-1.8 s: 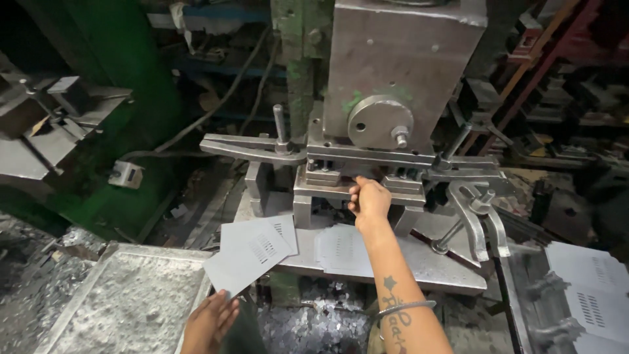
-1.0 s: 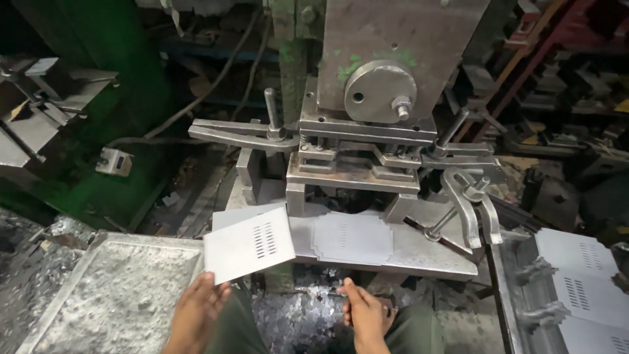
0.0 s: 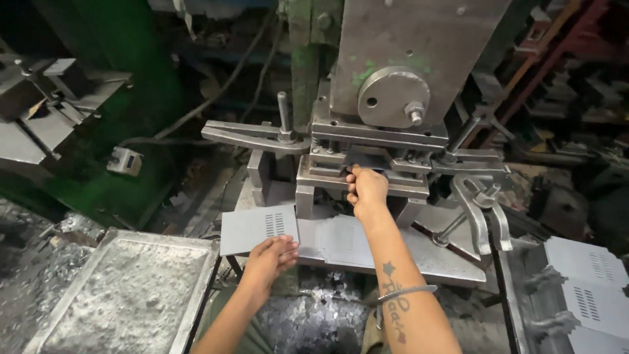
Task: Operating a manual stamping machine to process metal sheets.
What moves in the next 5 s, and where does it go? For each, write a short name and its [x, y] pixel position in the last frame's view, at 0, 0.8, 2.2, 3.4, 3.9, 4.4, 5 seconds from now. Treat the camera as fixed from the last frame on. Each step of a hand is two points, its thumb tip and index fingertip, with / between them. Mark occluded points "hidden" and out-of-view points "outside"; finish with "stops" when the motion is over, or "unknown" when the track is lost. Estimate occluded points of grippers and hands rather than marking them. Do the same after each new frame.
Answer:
grey slotted metal sheet: [368, 163] [363, 163] [360, 189] [365, 163] [364, 162] [368, 165] [337, 268]
left hand: [285, 239]/[293, 239] [295, 256]/[305, 258] [327, 205]/[325, 203] [289, 267]/[296, 267] [284, 277]/[291, 276] [281, 272]/[287, 272] [314, 268]/[315, 261]
right hand: [357, 167]/[352, 168] [362, 167]/[356, 169] [366, 224]/[358, 216] [365, 170]/[359, 170] [364, 170]/[358, 170] [365, 168]/[364, 166] [384, 259]/[363, 276]

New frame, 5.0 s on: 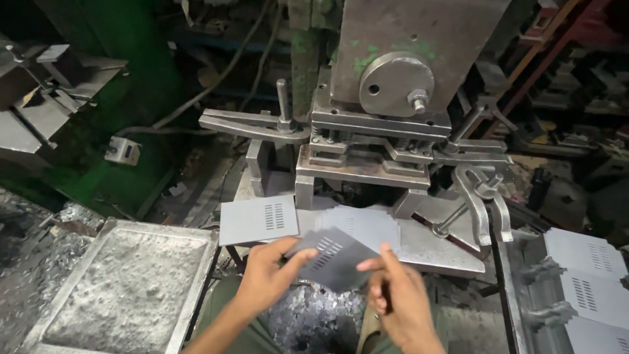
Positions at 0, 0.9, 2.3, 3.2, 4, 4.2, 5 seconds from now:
grey slotted metal sheet: [336, 259] [353, 321] [360, 309] [354, 221] [357, 232] stops
left hand: [313, 258]/[314, 251] [330, 289]/[329, 293] [311, 275]/[320, 271] [274, 247]/[293, 250] [224, 236]/[210, 238] [218, 237]/[220, 243] [227, 251]/[230, 250]
right hand: [384, 250]/[362, 267] [349, 263]/[354, 270] [365, 272]/[363, 260] [373, 242]/[373, 222] [339, 272]/[341, 256] [334, 287]/[334, 279] [325, 313]/[324, 313]

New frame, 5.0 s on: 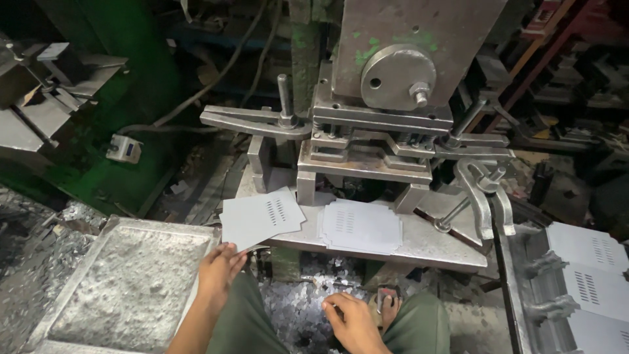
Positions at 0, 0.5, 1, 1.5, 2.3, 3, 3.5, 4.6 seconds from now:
grey slotted metal sheet: [258, 220] [259, 219] [255, 223] [310, 211] [371, 147] [368, 145] [365, 144] [370, 147]
left hand: [229, 247]/[232, 246] [229, 253]/[234, 250] [224, 254]/[231, 252] [264, 234]/[272, 230] [303, 224]/[311, 225] [283, 246]/[294, 249] [289, 254]/[300, 257] [277, 269]/[290, 271]
right hand: [328, 307]/[326, 308] [330, 304]/[330, 306] [330, 302]/[330, 304] [336, 266]/[329, 254] [363, 154]/[359, 154] [365, 153]/[360, 151] stops

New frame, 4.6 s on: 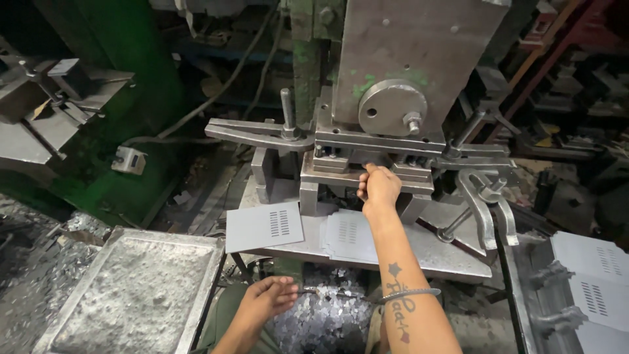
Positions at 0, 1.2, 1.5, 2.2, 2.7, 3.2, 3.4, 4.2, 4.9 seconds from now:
grey slotted metal sheet: [371, 162] [382, 200] [377, 171] [382, 168] [380, 167] [383, 192] [390, 239] [379, 246] [379, 246]
left hand: [281, 281]/[294, 283] [318, 189]/[322, 190] [304, 226]/[310, 224] [301, 269]/[311, 270] [293, 281]/[302, 282] [267, 281]/[277, 278] [216, 255]/[235, 262] [230, 251]/[231, 253] [231, 253]/[233, 255]
right hand: [371, 167]/[367, 168] [363, 202]/[353, 204] [357, 174]/[354, 176] [372, 172]/[365, 173] [371, 170]/[363, 171] [374, 202]/[368, 206] [372, 255]/[359, 262] [362, 288]/[348, 296] [364, 288]/[349, 298]

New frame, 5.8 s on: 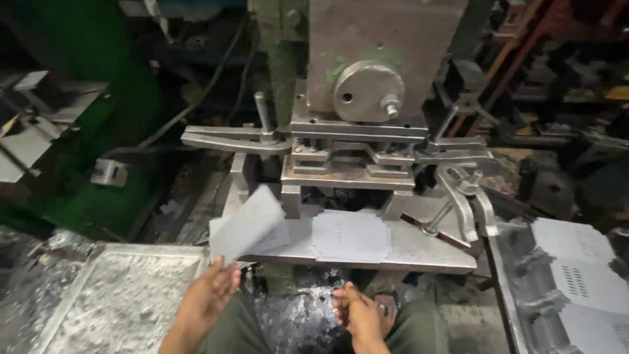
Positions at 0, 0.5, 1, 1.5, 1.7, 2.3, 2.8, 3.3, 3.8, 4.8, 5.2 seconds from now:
grey slotted metal sheet: [247, 225] [237, 248] [323, 209] [347, 163] [348, 160] [345, 158] [346, 156] [346, 164] [326, 305] [346, 164] [338, 158]
left hand: [215, 259]/[228, 264] [197, 275]/[204, 275] [270, 212]/[281, 212] [286, 214]/[296, 216] [262, 252]/[273, 249] [273, 255]/[282, 253] [262, 264]/[274, 261] [264, 263]/[276, 262] [290, 257]/[300, 257] [274, 236]/[285, 234] [228, 284]/[240, 284]
right hand: [350, 285]/[336, 294] [348, 287]/[335, 297] [329, 258]/[324, 245] [345, 170]/[342, 172] [345, 164]/[341, 164] [351, 163]/[345, 163] [352, 162]/[346, 163] [352, 167]/[349, 167] [360, 282]/[350, 287] [341, 166]/[333, 168] [345, 164]/[339, 164]

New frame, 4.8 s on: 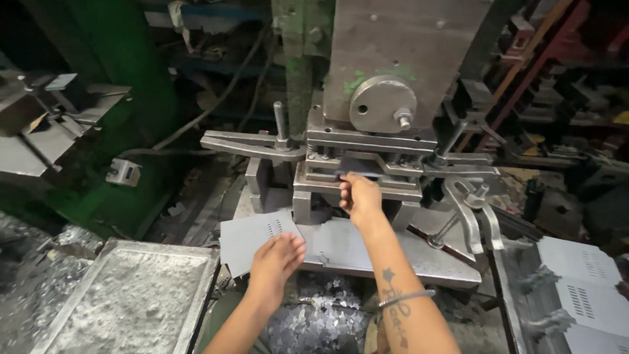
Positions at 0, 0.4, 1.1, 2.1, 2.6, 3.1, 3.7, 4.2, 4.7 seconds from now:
grey slotted metal sheet: [359, 170] [352, 164] [361, 168] [350, 239] stops
grey slotted metal sheet: [254, 241] [254, 241] [254, 241] [256, 241] [359, 204] [359, 164] stops
left hand: [285, 238]/[295, 237] [236, 284]/[248, 285] [212, 290]/[221, 290] [216, 280]/[222, 276] [308, 224]/[317, 224] [296, 243]/[305, 242] [292, 255]/[303, 259] [281, 267]/[291, 269] [276, 276]/[289, 276]
right hand: [351, 174]/[344, 176] [355, 172]/[349, 172] [359, 173]/[352, 175] [365, 282]/[352, 294] [352, 241]/[344, 237] [352, 171]/[346, 172] [360, 172]/[354, 172] [359, 171]/[353, 171] [362, 173]/[360, 176]

